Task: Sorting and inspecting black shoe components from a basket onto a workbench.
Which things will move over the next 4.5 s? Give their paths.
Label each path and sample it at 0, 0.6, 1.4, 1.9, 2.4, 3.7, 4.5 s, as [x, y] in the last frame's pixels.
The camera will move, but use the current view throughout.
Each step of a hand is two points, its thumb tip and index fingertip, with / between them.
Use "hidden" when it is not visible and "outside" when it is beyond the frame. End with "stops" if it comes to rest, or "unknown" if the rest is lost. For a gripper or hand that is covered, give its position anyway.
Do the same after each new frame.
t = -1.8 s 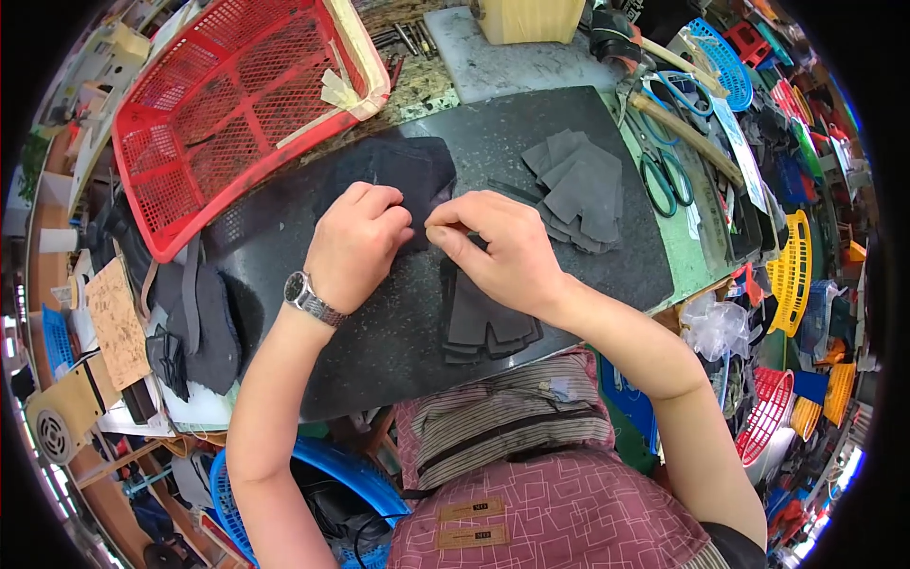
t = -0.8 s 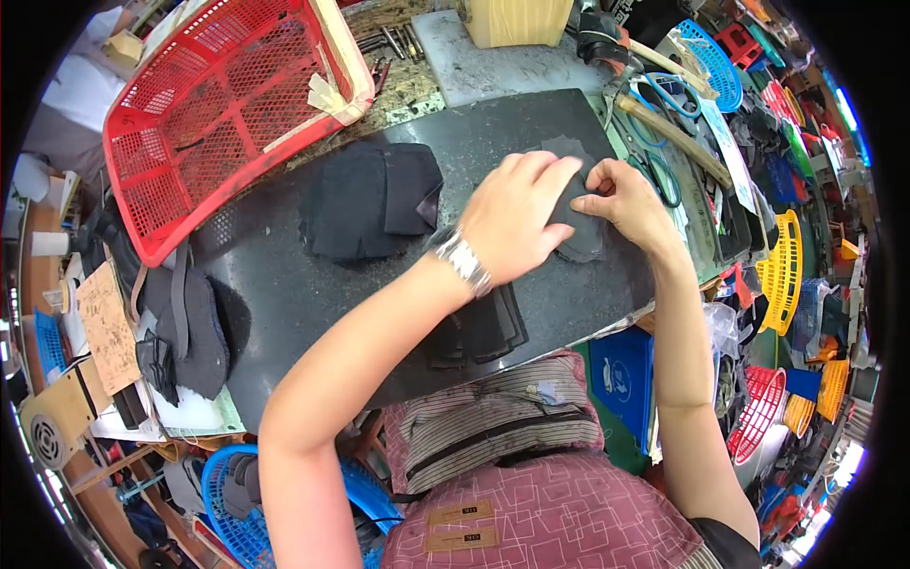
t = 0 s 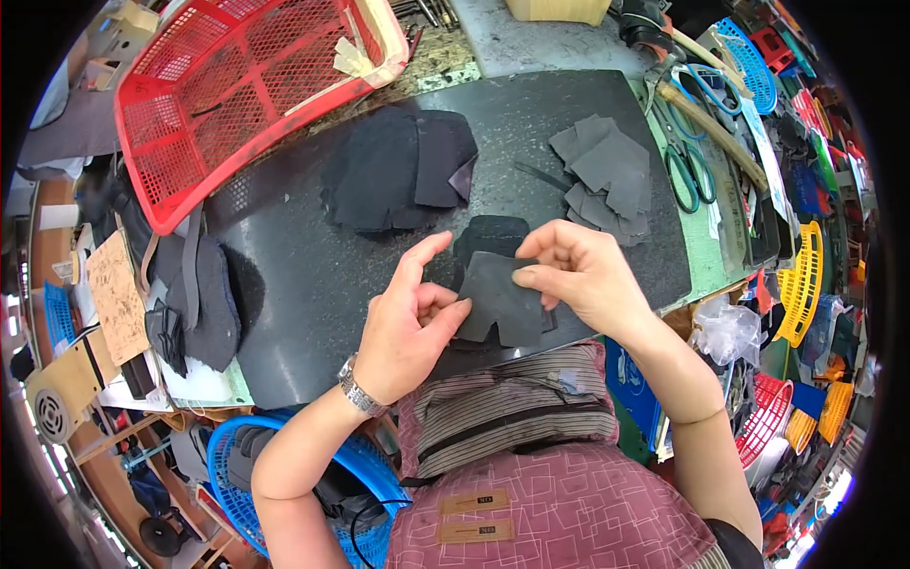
grey notched piece: [500, 299] [482, 296] hidden hidden hidden hidden hidden
grey notched piece: [616, 168] [616, 168] [616, 168] [608, 168] [637, 180] [475, 303] hidden
black fabric piece: [444, 159] [444, 159] [490, 273] [494, 254] [494, 254] hidden hidden
black fabric piece: hidden hidden [386, 173] [386, 173] [386, 173] [399, 176] [473, 234]
left hand: [468, 309]/[445, 239] [449, 229]/[455, 196] [456, 350]/[466, 329] [499, 370]/[540, 292] [526, 177]/[521, 127] [379, 190]/[380, 184] [502, 283]/[510, 249]
right hand: [520, 272]/[522, 257] [510, 259]/[515, 229] [552, 302]/[541, 293] [619, 192]/[634, 170] [650, 190]/[649, 176] [461, 261]/[465, 237] [619, 202]/[627, 184]

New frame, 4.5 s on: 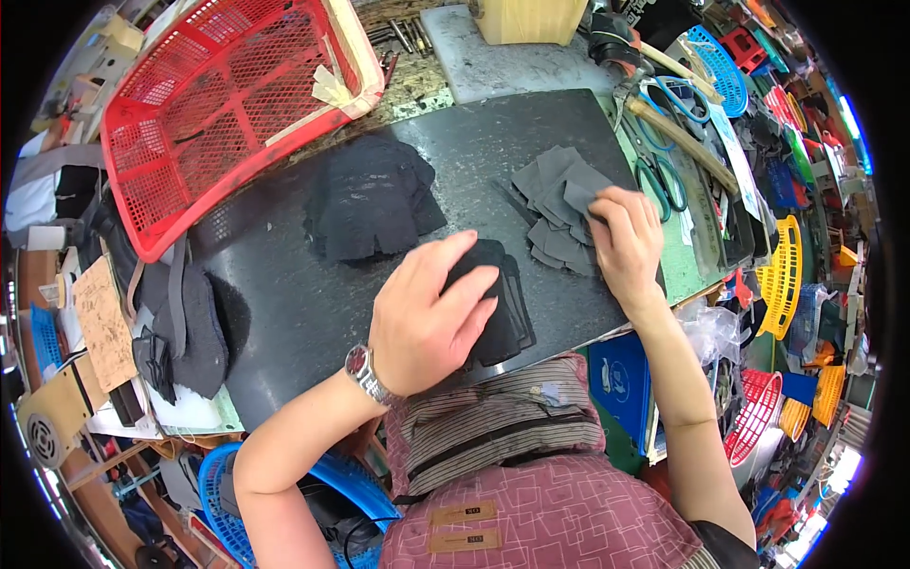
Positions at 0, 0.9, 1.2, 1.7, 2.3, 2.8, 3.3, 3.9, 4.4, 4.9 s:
stack of paired black and grey pieces: [493, 310] [493, 310] [493, 310] [493, 310] [493, 310] [493, 310] [470, 305] [277, 332] [197, 350] [147, 361]
grey notched piece: [587, 192] [472, 314] [463, 319] hidden hidden hidden hidden hidden hidden hidden
grey notched piece: hidden [569, 199] [569, 199] [575, 195] [580, 192] [496, 286] [462, 293] hidden hidden hidden
black fabric piece: [367, 206] [367, 206] [372, 205] [466, 294] [459, 243] [459, 243] [459, 243] hidden hidden hidden
black fabric piece: hidden hidden hidden hidden hidden hidden hidden hidden [374, 195] [341, 173]
left hand: [482, 305]/[489, 272] [447, 316]/[432, 269] [381, 248]/[385, 220] [469, 357]/[476, 329] [568, 228]/[572, 148] [472, 293]/[448, 219] [439, 308]/[419, 254] [294, 389]/[283, 357] [166, 311]/[132, 297] [305, 170]/[306, 170]
right hand: [593, 219]/[601, 201] [494, 304]/[490, 257] [474, 277]/[474, 249] [512, 178]/[510, 150] [589, 208]/[601, 189] [522, 269]/[519, 222] [489, 281]/[488, 228] [480, 315]/[474, 317] [479, 275]/[470, 260] [402, 233]/[387, 210]

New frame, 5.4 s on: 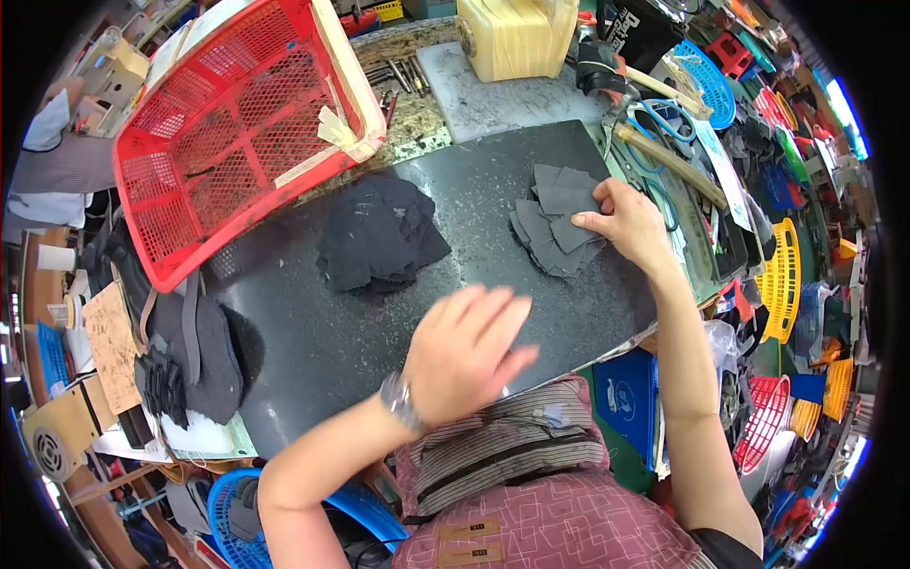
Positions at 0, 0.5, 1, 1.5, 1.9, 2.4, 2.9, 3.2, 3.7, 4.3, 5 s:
grey notched piece: [572, 199] [581, 219] [560, 232] [469, 354] [466, 350] [463, 357] hidden hidden hidden hidden hidden
grey notched piece: hidden hidden hidden [574, 225] [574, 225] [574, 225] [579, 218] [582, 214] [464, 350] [460, 350] hidden
black fabric piece: [380, 261] [426, 326] [426, 326] [426, 326] [426, 326] [426, 326] hidden hidden hidden hidden hidden
black fabric piece: hidden hidden hidden [367, 234] [367, 234] [371, 249] [466, 334] [454, 305] [454, 305] [454, 305] hidden
black fabric piece: hidden hidden hidden hidden hidden hidden [367, 231] [367, 231] [367, 231] [378, 233] [435, 336]
left hand: [528, 350]/[524, 300] [575, 242]/[576, 169] [537, 262]/[531, 260] [448, 363]/[417, 317] [451, 368]/[436, 322] [357, 243]/[354, 238] [466, 392]/[470, 362] [448, 349]/[443, 313] [439, 361]/[401, 302] [378, 276]/[375, 240] [466, 391]/[460, 361]
right hand: [580, 220]/[603, 198] [606, 210]/[612, 188] [578, 201]/[577, 192] [496, 343]/[484, 283] [490, 344]/[480, 299] [393, 261]/[398, 250] [529, 209]/[540, 186] [574, 251]/[576, 229] [480, 338]/[472, 295] [468, 295]/[466, 269] [541, 224]/[554, 192]

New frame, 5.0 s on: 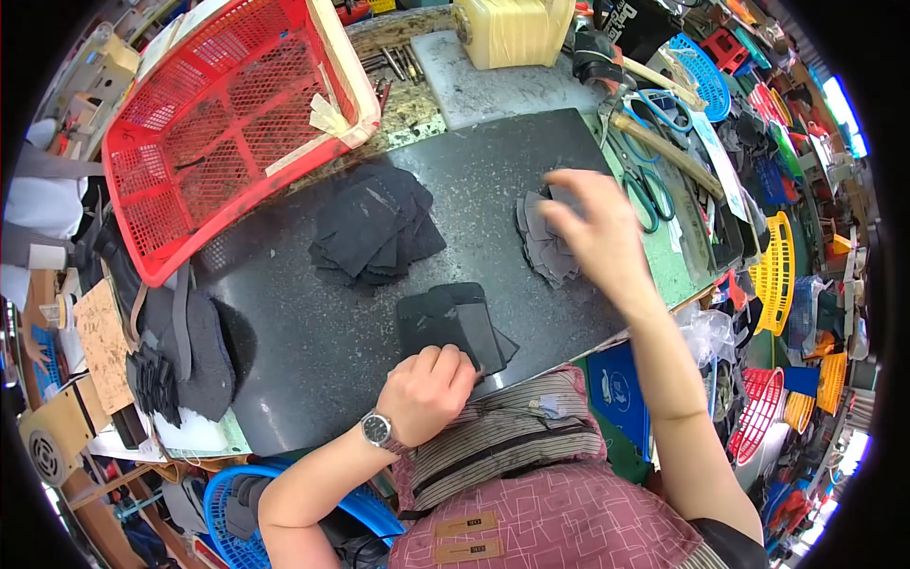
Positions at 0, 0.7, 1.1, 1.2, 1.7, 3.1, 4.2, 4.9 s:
grey notched piece: [588, 209] [594, 211] [465, 324] [449, 343] [431, 349] hidden hidden hidden
grey notched piece: hidden hidden [584, 205] [584, 205] [584, 205] [590, 213] [440, 350] [429, 346]
black fabric piece: [434, 324] [422, 303] [422, 303] [422, 303] [422, 303] hidden hidden hidden
left hand: [466, 381]/[460, 351] [581, 246]/[574, 164] [442, 325]/[415, 271] [423, 353]/[389, 300] [415, 362]/[400, 315] [581, 236]/[579, 172] [402, 368]/[361, 318] [401, 345]/[387, 299]
right hand: [542, 211]/[555, 179] [627, 229]/[636, 221] [499, 310]/[498, 274] [470, 325]/[467, 282] [459, 332]/[448, 292] [600, 215]/[616, 209] [445, 336]/[434, 282] [449, 330]/[434, 288]

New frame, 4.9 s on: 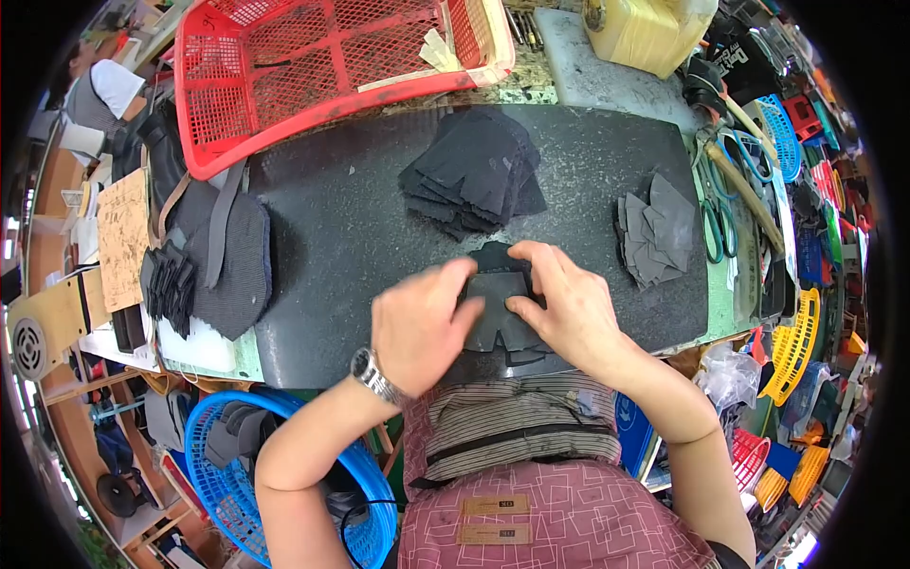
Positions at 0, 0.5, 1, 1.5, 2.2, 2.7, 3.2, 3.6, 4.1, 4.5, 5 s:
grey notched piece: [671, 215] [671, 215] [666, 212] [663, 214] [501, 311] [503, 306] [504, 306] hidden hidden hidden hidden
grey notched piece: hidden hidden hidden hidden [653, 216] [653, 216] [653, 216] [653, 216] [657, 231] [660, 230] [676, 255]
black fabric piece: [469, 164] [462, 158] [499, 255] [499, 255] [499, 255] [499, 255] [499, 255] hidden hidden hidden hidden
black fabric piece: hidden hidden [470, 158] [470, 158] [470, 158] [470, 158] [455, 100] [528, 281] stops
left hand: [466, 302]/[467, 250] [447, 156]/[440, 145] [611, 297]/[626, 260] [651, 219]/[662, 190] [469, 320]/[449, 261] [470, 301]/[470, 261] [425, 125]/[425, 116] [536, 362]/[545, 317] [641, 255]/[658, 172] [639, 256]/[655, 169] [610, 220]/[607, 144]
right hand: [520, 299]/[520, 251] [492, 216]/[488, 178] [680, 231]/[700, 237] [649, 223]/[672, 209] [524, 305]/[533, 308] [527, 303]/[543, 284] [495, 198]/[491, 175] [651, 210]/[665, 183] [654, 222]/[666, 208] [657, 213]/[667, 207] [694, 245]/[703, 222]

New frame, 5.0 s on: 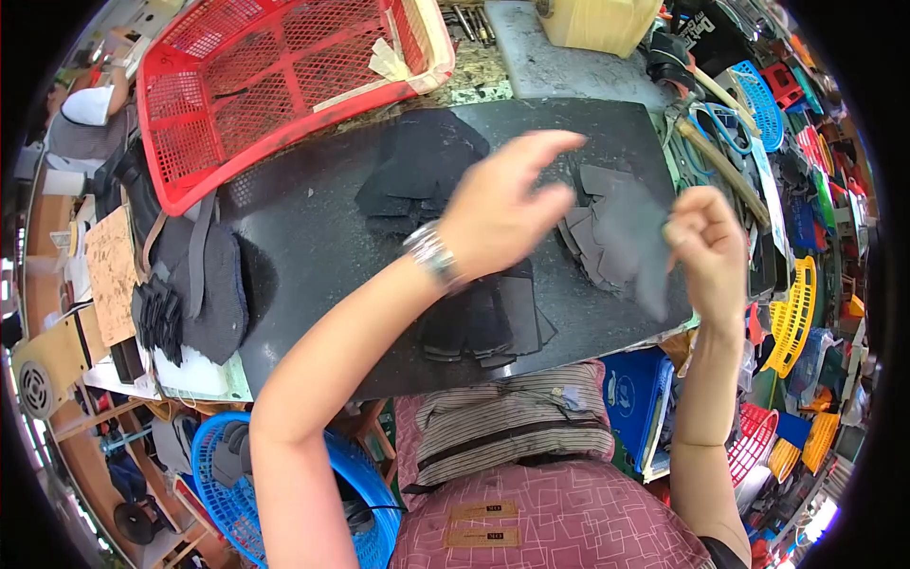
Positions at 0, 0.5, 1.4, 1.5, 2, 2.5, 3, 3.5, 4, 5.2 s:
black leather shoe upper: [134, 181] [134, 181] [134, 181] [134, 181] [134, 181] [134, 181] [134, 181] [144, 185] [93, 143] [221, 97]
dark grey shoe upper with strap: [205, 282] [205, 282] [205, 282] [205, 282] [205, 282] [205, 282] [201, 272] [231, 271] [270, 245] [341, 27]
stack of paired black and grey pieces: [486, 313] [486, 313] [222, 314] [132, 303] [144, 306] stops
grey notched piece: [636, 245] [470, 310] hidden hidden hidden hidden hidden hidden hidden hidden
left hand: [564, 215]/[556, 136] [431, 321]/[398, 263] [252, 351]/[243, 316] [132, 325]/[110, 293] [277, 268]/[259, 230] [363, 215]/[320, 149] [216, 279]/[214, 261] [153, 171]/[119, 153] [81, 157]/[66, 172] [448, 198]/[449, 178]
right hand: [659, 230]/[668, 204] [493, 296]/[492, 237] [504, 325]/[496, 329] [507, 311]/[497, 310] [478, 191]/[484, 162] [446, 162]/[450, 129] [199, 239]/[220, 240] [239, 228]/[255, 211] [273, 225]/[277, 210] [491, 240]/[488, 218]

